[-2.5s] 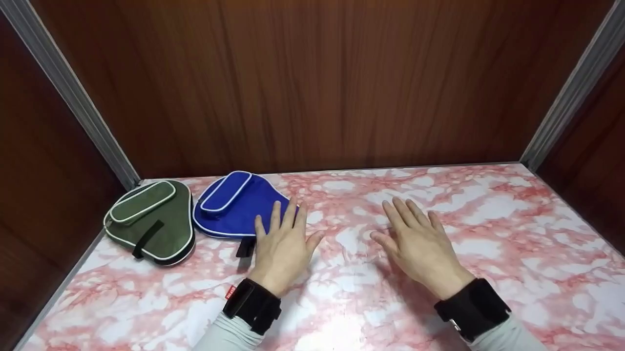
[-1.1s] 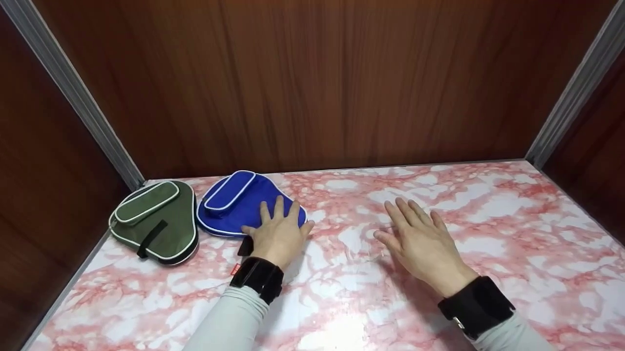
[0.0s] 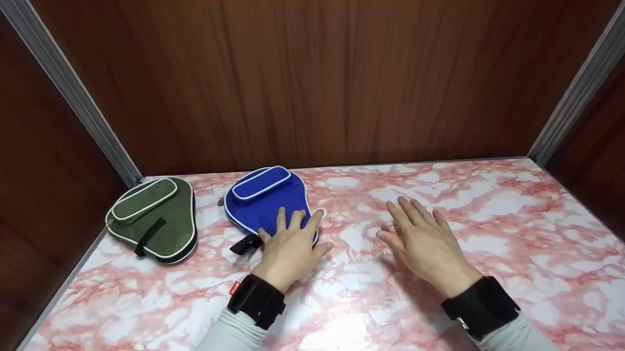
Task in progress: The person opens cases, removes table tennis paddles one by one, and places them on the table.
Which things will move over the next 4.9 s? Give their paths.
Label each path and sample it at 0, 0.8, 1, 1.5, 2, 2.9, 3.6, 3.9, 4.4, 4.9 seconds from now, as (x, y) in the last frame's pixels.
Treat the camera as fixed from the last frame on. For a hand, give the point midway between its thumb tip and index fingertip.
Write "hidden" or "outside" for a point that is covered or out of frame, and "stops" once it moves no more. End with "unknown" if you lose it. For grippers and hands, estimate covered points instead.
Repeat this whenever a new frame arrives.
blue paddle case: (271, 205) (303, 214) (307, 215) (312, 217) (332, 228) (341, 246) stops
left hand: (332, 223) (331, 225) (321, 223) (319, 228) (328, 245) (336, 260) (338, 234) stops

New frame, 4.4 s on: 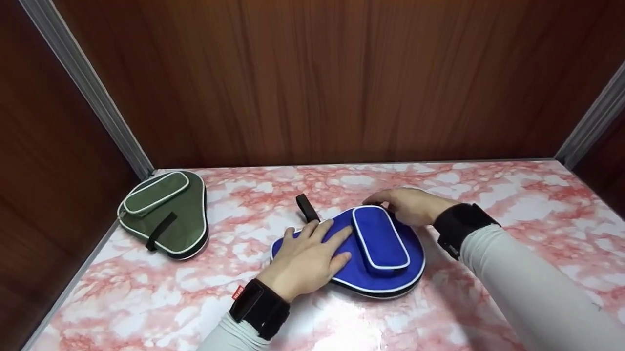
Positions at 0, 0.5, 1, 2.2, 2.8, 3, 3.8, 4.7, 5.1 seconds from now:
right hand: (381, 205) (392, 210) (398, 209) (417, 222) (427, 236) (429, 239) (430, 243) (439, 262) (441, 271)

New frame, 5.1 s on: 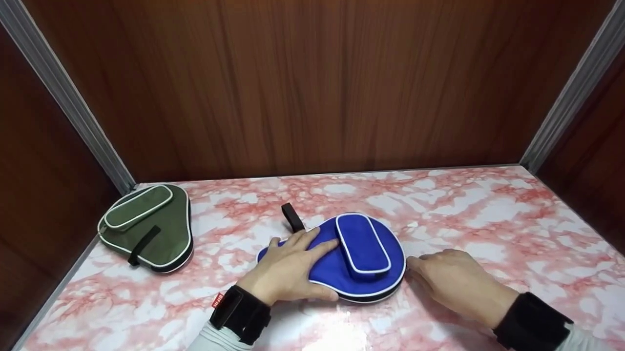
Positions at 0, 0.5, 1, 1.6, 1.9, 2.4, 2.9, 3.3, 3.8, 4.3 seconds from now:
blue paddle case: (339, 257) (341, 245) (340, 242) (341, 243) (341, 243) (341, 243) (342, 239) stops
left hand: (343, 264) (341, 254) (339, 252) (339, 253) (339, 253) (339, 252) (340, 252) (352, 261) stops
right hand: (419, 272) (411, 243) (410, 238) (411, 250) (412, 259) (403, 270) (402, 253) (405, 236) (405, 236) (404, 245)

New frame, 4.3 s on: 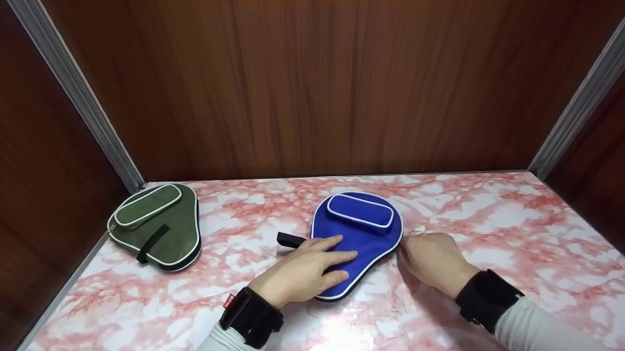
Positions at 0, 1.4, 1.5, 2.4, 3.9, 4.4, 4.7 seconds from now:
blue paddle case: (352, 241) (346, 238) (346, 239) (346, 238) (347, 238) (345, 237) (340, 231)
left hand: (356, 260) (369, 270) (369, 270) unknown
right hand: (411, 249) (396, 241) (396, 241) (395, 259) (399, 286) (402, 282) (407, 268)

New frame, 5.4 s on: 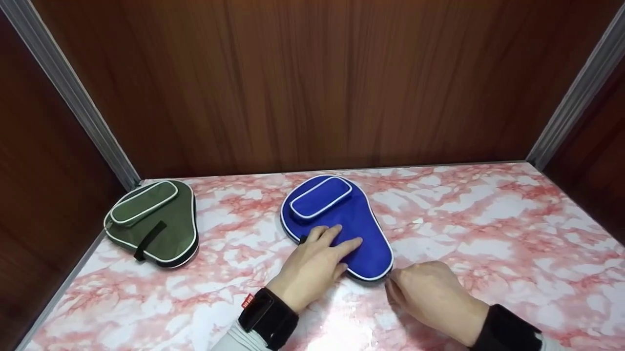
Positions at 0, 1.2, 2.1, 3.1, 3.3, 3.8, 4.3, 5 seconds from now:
left hand: (358, 247) (356, 248) (340, 256) (365, 223) (365, 231) (349, 234) (346, 236) (334, 221)
right hand: (401, 283) (361, 290) (397, 258) (392, 252) (406, 230) (408, 216) (406, 216) (401, 221)

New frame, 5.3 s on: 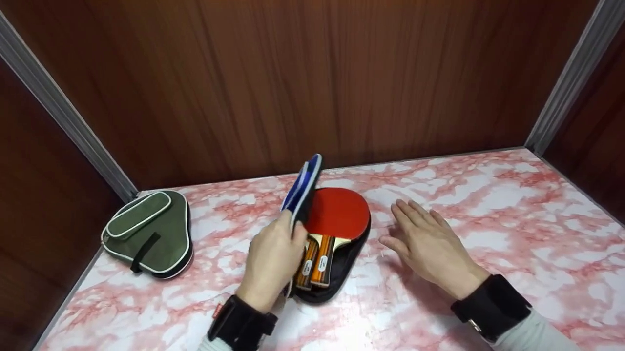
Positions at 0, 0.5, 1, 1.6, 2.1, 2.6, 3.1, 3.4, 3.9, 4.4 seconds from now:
blue paddle case: (312, 236) (297, 236) (288, 240) (299, 243) stops
red table tennis paddle: (336, 224) (336, 224) (336, 224) (338, 222) (338, 222) (335, 221) (336, 218) (339, 215) (344, 213) (399, 191)
left hand: (303, 224) (274, 232) (253, 247) (275, 254) stops

